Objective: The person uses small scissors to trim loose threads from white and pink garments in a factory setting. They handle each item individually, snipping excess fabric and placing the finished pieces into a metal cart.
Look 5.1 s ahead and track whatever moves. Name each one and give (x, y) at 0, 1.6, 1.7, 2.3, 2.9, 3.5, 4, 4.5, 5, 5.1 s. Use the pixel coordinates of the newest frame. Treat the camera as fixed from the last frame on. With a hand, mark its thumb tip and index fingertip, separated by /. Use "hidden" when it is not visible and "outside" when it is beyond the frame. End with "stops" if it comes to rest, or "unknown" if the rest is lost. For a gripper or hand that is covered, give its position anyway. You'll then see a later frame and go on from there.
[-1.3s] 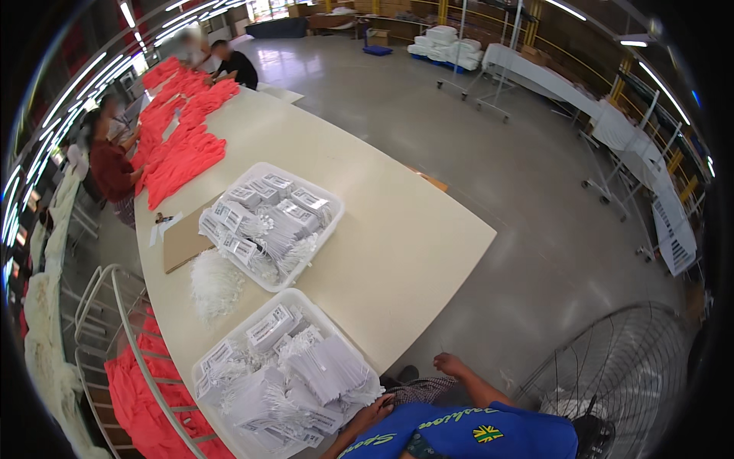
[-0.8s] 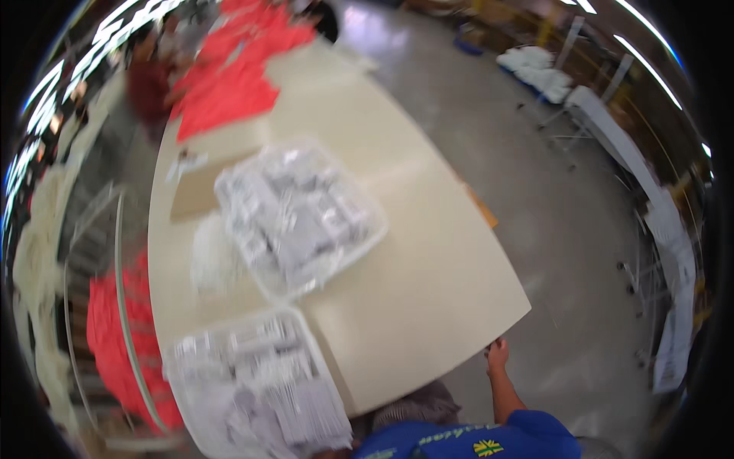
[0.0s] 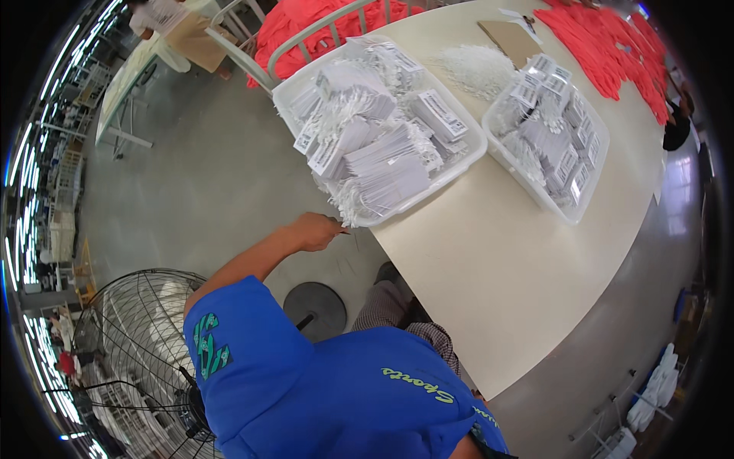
small thread scissors: (342, 232) (439, 321) (458, 336) (493, 330) (500, 315) (375, 327) (479, 355) (453, 373) (449, 379) (443, 378)
left hand: (331, 233)/(334, 232) (428, 331)/(428, 328) (453, 342)/(454, 339) (495, 331)/(496, 324) (495, 323)/(492, 322) (381, 324)/(385, 325) (485, 355)/(486, 356) (463, 366)/(464, 363) (457, 380)/(444, 364) (456, 383)/(439, 365)
right hand: (481, 387)/(484, 386) (528, 340)/(533, 338) (530, 339)/(536, 337) (522, 347)/(516, 343) (533, 383)/(530, 375) (583, 303)/(584, 296) (583, 283)/(594, 275) (582, 276)/(591, 269) (462, 391)/(453, 383) (448, 392)/(446, 388)

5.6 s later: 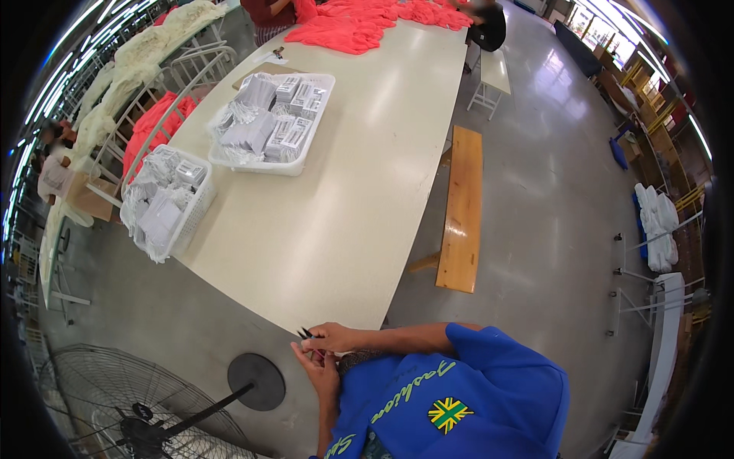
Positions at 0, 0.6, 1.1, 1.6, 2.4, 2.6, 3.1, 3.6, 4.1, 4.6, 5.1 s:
small thread scissors: (309, 335) (318, 310) (313, 304) (337, 298) hidden hidden hidden (314, 280) (380, 343) (389, 427) (382, 432)
left hand: (326, 349)/(293, 341) (276, 353)/(236, 350) (223, 352)/(194, 347) (295, 364)/(292, 359) (248, 358)/(250, 358) (239, 357)/(242, 358) (294, 398)/(294, 393) outside (198, 435)/(191, 433) (188, 411)/(182, 405) (187, 414)/(182, 413)
right hand: (303, 342)/(313, 348) (314, 311)/(316, 309) (321, 305)/(318, 302) (336, 297)/(329, 293) (333, 303)/(329, 298) (319, 297)/(316, 292) (307, 285)/(304, 279) (315, 285)/(313, 278) (375, 347)/(375, 337) (385, 424)/(384, 420) (378, 434)/(379, 430)

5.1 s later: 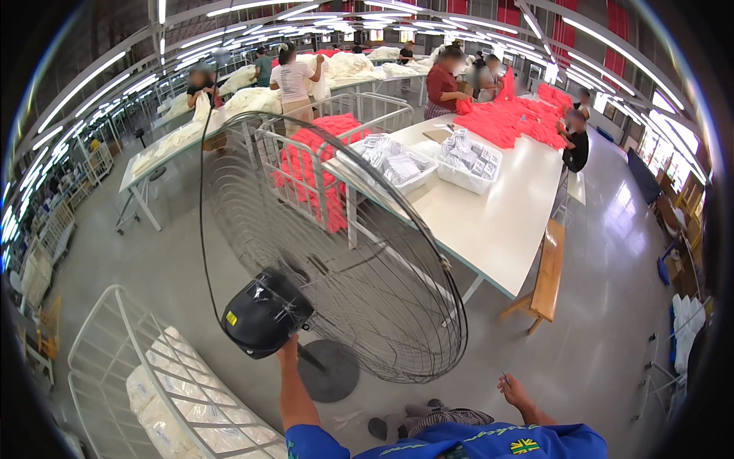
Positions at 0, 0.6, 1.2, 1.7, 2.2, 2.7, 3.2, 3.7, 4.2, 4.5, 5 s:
small thread scissors: (505, 380) (493, 369) (469, 352) (478, 354) (461, 326) (430, 260) (399, 237) (344, 203) (328, 187) (329, 190) (329, 183)
black pedestal fan: (296, 296) (243, 308) (217, 346) (211, 349) (201, 355) (204, 359) (204, 359) (204, 359) (204, 359) (204, 359) hidden
left hand: (291, 334)/(287, 331) (264, 351)/(257, 345) (232, 367)/(228, 362) (239, 374)/(226, 368) (228, 412)/(229, 407) (420, 434)/(421, 438) (333, 318)/(335, 320) (329, 197)/(329, 199) (318, 162)/(319, 162) (337, 159)/(342, 160) (333, 153)/(336, 153)
right hand: (503, 380)/(500, 381) (492, 369)/(491, 372) (466, 354)/(466, 356) (477, 357)/(476, 358) (461, 327)/(460, 330) (428, 260)/(425, 263) (393, 235)/(392, 239) (342, 202)/(340, 206) (325, 186)/(325, 188) (327, 186)/(328, 189) (327, 181)/(328, 182)

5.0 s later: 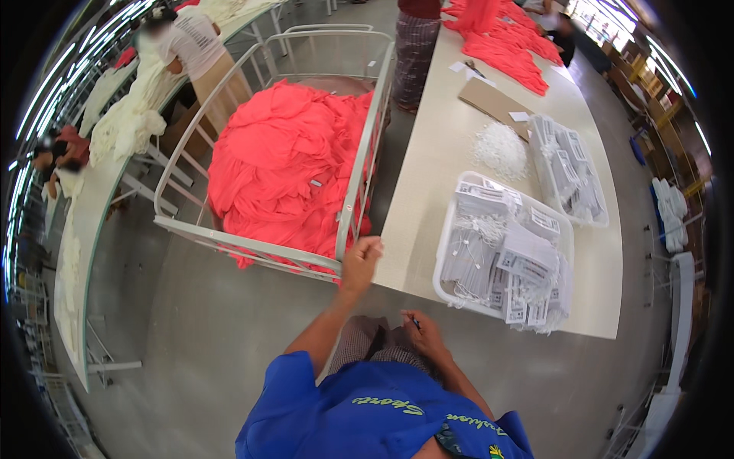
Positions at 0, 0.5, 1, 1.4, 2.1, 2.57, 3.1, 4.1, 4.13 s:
small thread scissors: (414, 321) (407, 291) (404, 291) (401, 288) (399, 280) (391, 250) (360, 206) (418, 195) (419, 195)
pink garment: hidden hidden (297, 154) (286, 138) (306, 192) (318, 209) (321, 222) (358, 228) (357, 229)
left hand: (380, 246)/(381, 241) (304, 185)/(302, 182) (296, 163)/(292, 161) (274, 135)/(274, 132) (278, 166)/(278, 156) (284, 183)/(286, 173) (295, 210)/(299, 202) (361, 288)/(361, 281) (361, 289)/(360, 282)
right hand: (408, 320)/(405, 314) (404, 289)/(402, 280) (404, 286)/(404, 280) (401, 285)/(401, 278) (387, 276)/(384, 273) (379, 248)/(374, 248) (343, 205)/(347, 203) (408, 206)/(403, 191) (409, 206)/(404, 191)

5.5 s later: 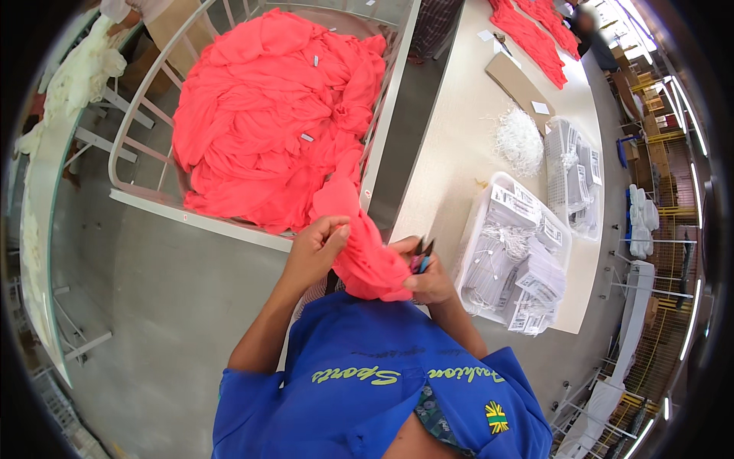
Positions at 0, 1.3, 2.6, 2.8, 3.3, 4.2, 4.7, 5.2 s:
small thread scissors: (421, 257) (398, 266) (408, 182) (415, 182) (409, 191) (410, 194) (398, 224) (287, 229)
pink garment: (361, 247) (349, 249) (334, 234) (341, 234) (357, 242) (357, 240) (327, 247) (344, 242)
left hand: (349, 232)/(351, 229) (309, 222)/(308, 213) (279, 199)/(288, 189) (299, 209)/(302, 191) (360, 237)/(361, 214) (340, 220)/(340, 209) (395, 217)/(390, 208) (306, 208)/(307, 198)
right hand: (405, 282)/(388, 242) (377, 284)/(365, 257) (384, 192)/(380, 189) (390, 193)/(386, 192) (385, 205)/(379, 202) (384, 203)/(380, 203) (368, 229)/(366, 213) (379, 216)/(375, 205)

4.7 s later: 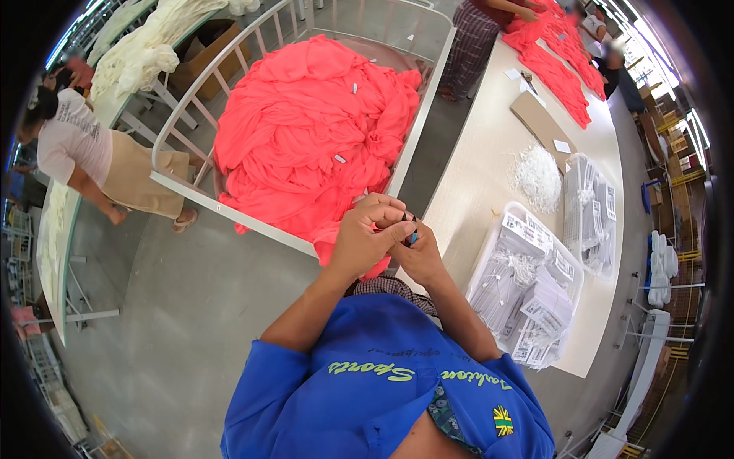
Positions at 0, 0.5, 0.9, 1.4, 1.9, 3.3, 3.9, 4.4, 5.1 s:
small thread scissors: (409, 233) (311, 222) (332, 227) (331, 229) (339, 236) (332, 239) (332, 239) (336, 237) (331, 244)
pink garment: (344, 247) (360, 245) (355, 243) (353, 247) (354, 251) (350, 255) (351, 263) (352, 260) (347, 251)
left hand: (407, 225)/(404, 217) (330, 206)/(332, 200) (354, 230)/(350, 228) (348, 226)/(342, 220) (355, 239)/(345, 237) (338, 240)/(333, 236) (341, 242)/(334, 238) (345, 243)/(335, 237) (336, 253)/(325, 239)
right hand: (383, 235)/(383, 222) (395, 226)/(392, 216) (384, 218)/(380, 210) (388, 216)/(384, 212) (373, 224)/(372, 209) (354, 225)/(344, 217) (344, 235)/(345, 229) (349, 237)/(352, 232) (356, 234)/(359, 234)

